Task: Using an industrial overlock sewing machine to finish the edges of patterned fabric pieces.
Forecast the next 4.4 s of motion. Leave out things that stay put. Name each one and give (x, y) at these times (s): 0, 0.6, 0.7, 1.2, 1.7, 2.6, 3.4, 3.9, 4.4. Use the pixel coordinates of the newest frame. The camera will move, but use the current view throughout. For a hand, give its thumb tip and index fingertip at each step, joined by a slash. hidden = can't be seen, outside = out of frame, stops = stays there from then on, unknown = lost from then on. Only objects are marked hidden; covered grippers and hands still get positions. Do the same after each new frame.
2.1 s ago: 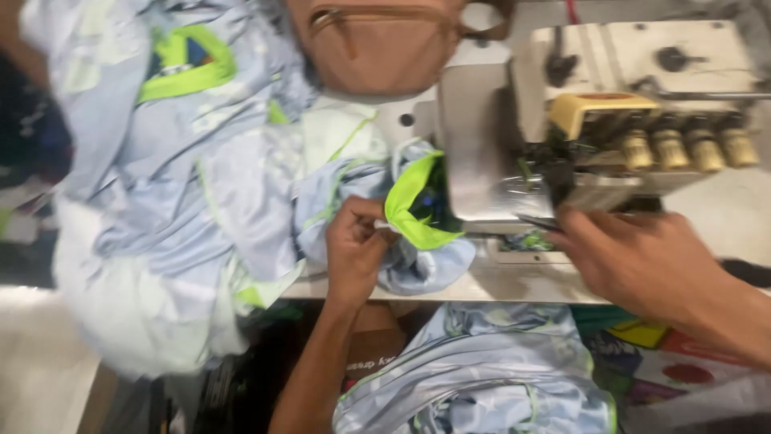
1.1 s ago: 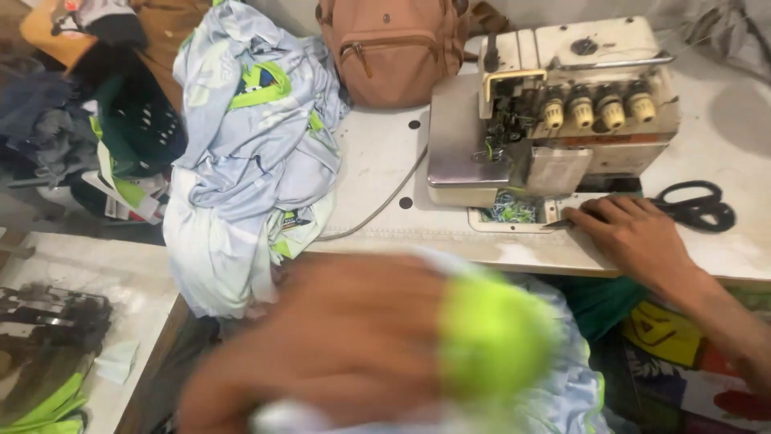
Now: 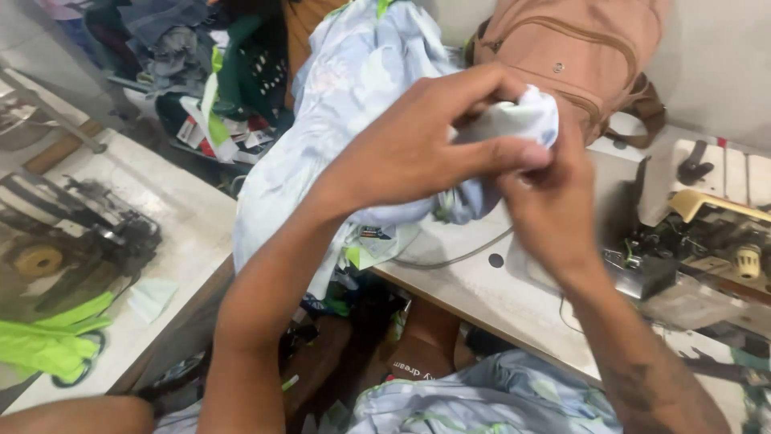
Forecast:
light blue jersey with green collar: (422, 163) (456, 157) (477, 137) (450, 213) (448, 215) (450, 197) (438, 143) (462, 217) (473, 214)
left hand: (542, 162)/(536, 130) (373, 79)/(378, 64) (467, 75)/(465, 52) (482, 247)/(473, 248) (516, 289)/(491, 258) (482, 136)/(481, 116) (508, 52)/(478, 74) (583, 271)/(610, 267) (576, 231)/(566, 236)
right hand: (500, 161)/(522, 94) (574, 279)/(631, 254) (527, 289)/(572, 256) (465, 314)/(478, 282) (550, 358)/(559, 358) (478, 248)/(474, 254) (516, 133)/(550, 143) (584, 350)/(567, 332) (602, 314)/(597, 302)

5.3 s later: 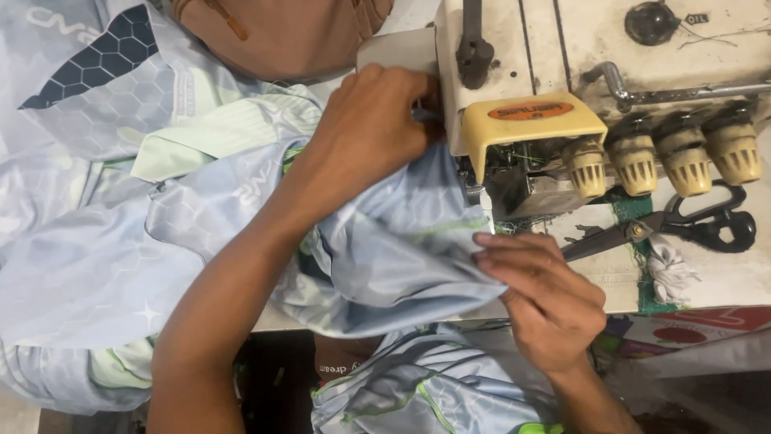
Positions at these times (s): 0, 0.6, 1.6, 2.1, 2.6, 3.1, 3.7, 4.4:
light blue jersey with green collar: (289, 223) (284, 220) (290, 229) (278, 203) (292, 159) (244, 225) (239, 273) (261, 194)
left hand: (409, 131)/(414, 131) (435, 313)/(386, 290) (449, 270)/(458, 262) (384, 214)/(429, 174) (166, 125)/(159, 178) (355, 267)/(350, 245) outside/(418, 389) (398, 218)/(442, 209)
right hand: (490, 275)/(488, 270) (493, 263)/(484, 253) (499, 335)/(492, 327) (478, 257)/(476, 246) (460, 256)/(448, 247) (468, 269)/(456, 256) (470, 362)/(444, 351) (486, 278)/(477, 275)

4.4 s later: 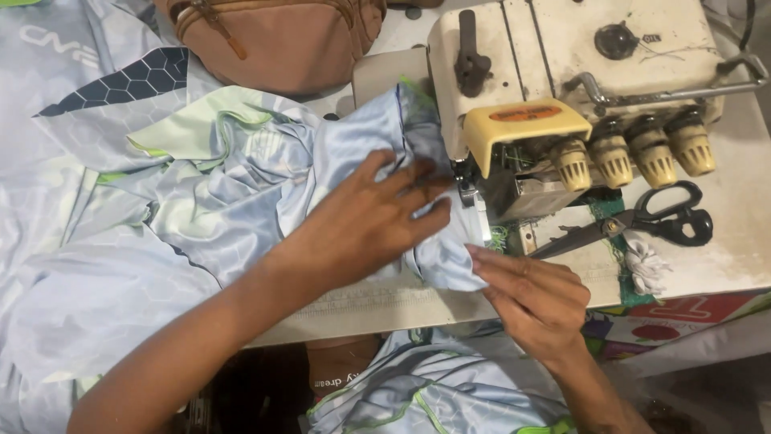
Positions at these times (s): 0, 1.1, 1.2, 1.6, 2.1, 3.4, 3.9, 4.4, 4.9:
light blue jersey with green collar: (265, 199) (247, 253) (252, 237) (256, 208) (236, 201) (233, 199) (248, 227) (249, 208) (269, 170)
left hand: (397, 220)/(439, 208) (472, 406)/(437, 354) (465, 340)/(477, 275) (415, 296)/(447, 243) (393, 285)/(409, 261) (353, 280)/(374, 266) (424, 264)/(454, 259) (452, 289)/(450, 188) (79, 125)/(100, 198)
right hand: (482, 272)/(475, 268) (464, 327)/(454, 315) (482, 329)/(467, 318) (472, 300)/(475, 284) (456, 257)/(457, 239) (460, 257)/(458, 244) (479, 322)/(473, 314) (471, 249)/(467, 242) (449, 251)/(454, 243)

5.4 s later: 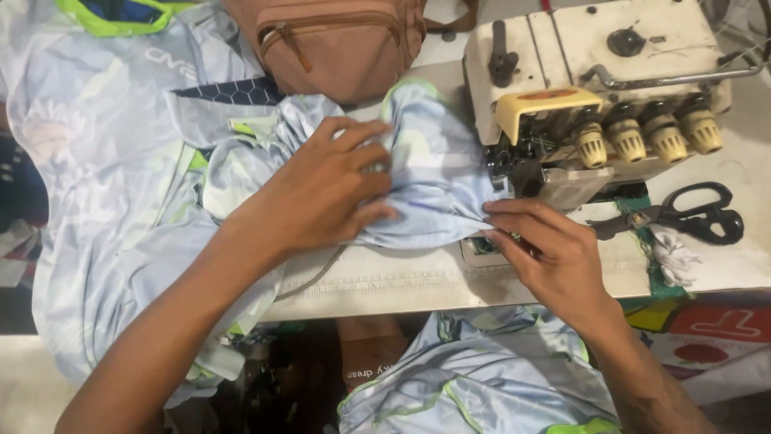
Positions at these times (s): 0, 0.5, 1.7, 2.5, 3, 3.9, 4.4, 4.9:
light blue jersey with green collar: (301, 175) (317, 211) (321, 203) (318, 211) (319, 204) (304, 194) (270, 217) (270, 217)
black scissors: (653, 218) (653, 218) (653, 218) (653, 218) (653, 218) (653, 218) (649, 221) (567, 249)
left hand: (397, 217)/(379, 195) (475, 234)/(481, 235) (462, 234)/(488, 226) (491, 302)/(496, 306) (443, 227)/(485, 222) (476, 174)/(462, 160) (402, 195)/(392, 187) (412, 226)/(413, 227)
right hand: (490, 233)/(486, 224) (507, 290)/(496, 279) (530, 283)/(513, 277) (549, 219)/(548, 205) (517, 254)/(517, 247) (470, 222)/(481, 193) (581, 250)/(587, 221) (511, 252)/(547, 262)

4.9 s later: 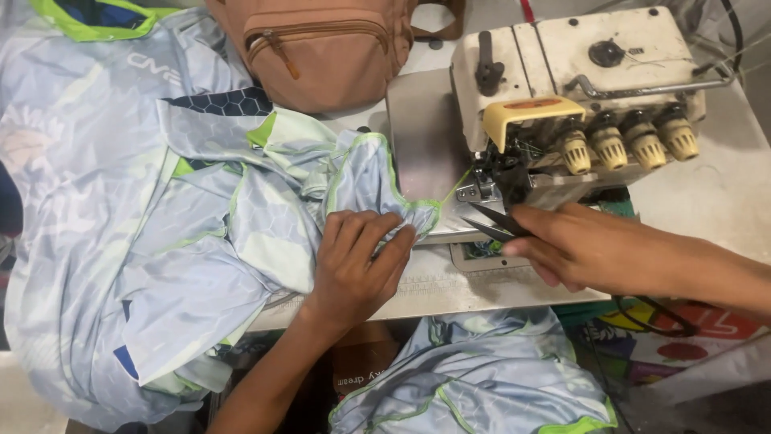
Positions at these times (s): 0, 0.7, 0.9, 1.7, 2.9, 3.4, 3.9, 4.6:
light blue jersey with green collar: (265, 223) (254, 229) (247, 240) (251, 232) (260, 236) (280, 231) (225, 209) (213, 265)
black scissors: (560, 251) (554, 257) (623, 243) (602, 235) (630, 229) stops
left hand: (408, 231)/(409, 231) (350, 245)/(323, 211) (318, 242)/(301, 221) (196, 278)/(196, 255) (297, 346)/(292, 333) (335, 263)/(316, 281) (254, 276)/(222, 274) (157, 158)/(115, 172)
right hand: (506, 255)/(540, 264) (497, 260)/(505, 253) (597, 254)/(551, 249) (579, 270)/(559, 235) (351, 325)/(325, 302) (386, 340)/(393, 296) (249, 267)/(247, 261) (229, 228)/(218, 224)

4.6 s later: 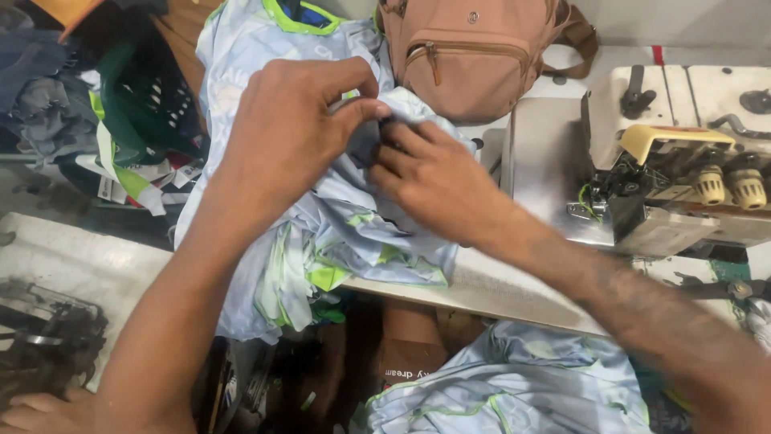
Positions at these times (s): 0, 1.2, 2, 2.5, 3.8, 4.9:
light blue jersey with green collar: (379, 199) (383, 203) (431, 190) (457, 192) (474, 184) (456, 190)
left hand: (384, 107)/(359, 109) (408, 93)/(421, 83) (418, 115)/(431, 118) (576, 227)/(586, 231) (571, 148)/(550, 138) (577, 215)/(602, 213)
right hand: (388, 179)/(383, 173) (460, 196)/(419, 187) (485, 263)/(473, 237) (589, 316)/(582, 303) (621, 240)/(613, 231) (645, 251)/(631, 236)

